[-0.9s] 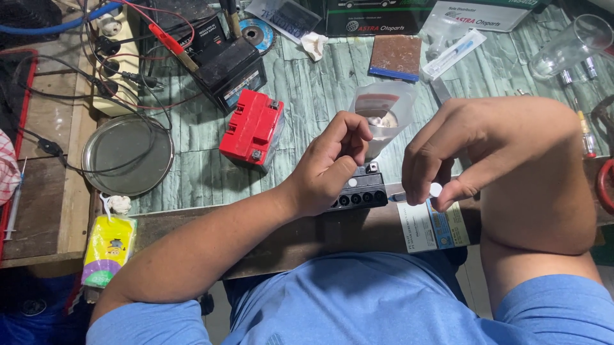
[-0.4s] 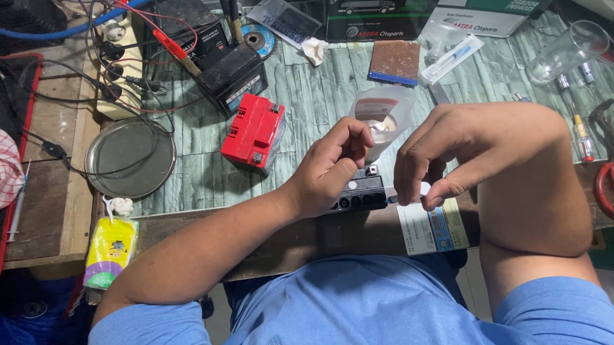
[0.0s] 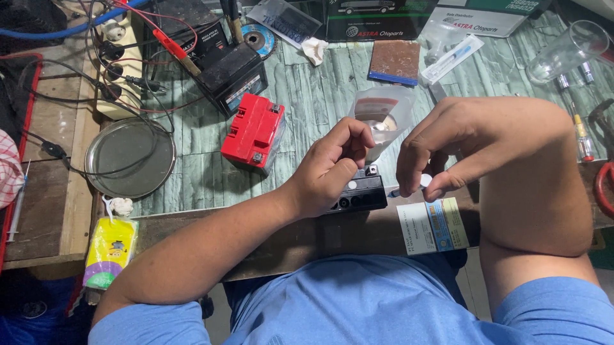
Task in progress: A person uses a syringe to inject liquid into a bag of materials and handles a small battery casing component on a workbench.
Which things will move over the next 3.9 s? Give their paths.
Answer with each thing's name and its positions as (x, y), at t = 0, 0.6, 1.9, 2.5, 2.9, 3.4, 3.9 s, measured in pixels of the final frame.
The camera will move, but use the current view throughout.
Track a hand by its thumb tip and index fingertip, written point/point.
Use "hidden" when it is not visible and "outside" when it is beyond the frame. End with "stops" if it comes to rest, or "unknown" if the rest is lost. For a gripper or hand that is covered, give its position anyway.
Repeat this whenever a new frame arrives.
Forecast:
small clear plastic syringe: (409, 188) (395, 185) (397, 181) (396, 181) (397, 182) (400, 183) (402, 183)
left hand: (353, 162)/(369, 150) (361, 170)/(371, 164) (392, 197)/(401, 179) (394, 193)/(404, 177) stops
right hand: (433, 200)/(409, 196) (409, 195)/(387, 193) (409, 182)/(396, 180) (408, 195)/(394, 185) (409, 194)/(393, 186) (412, 195)/(395, 180) (417, 195)/(405, 177)

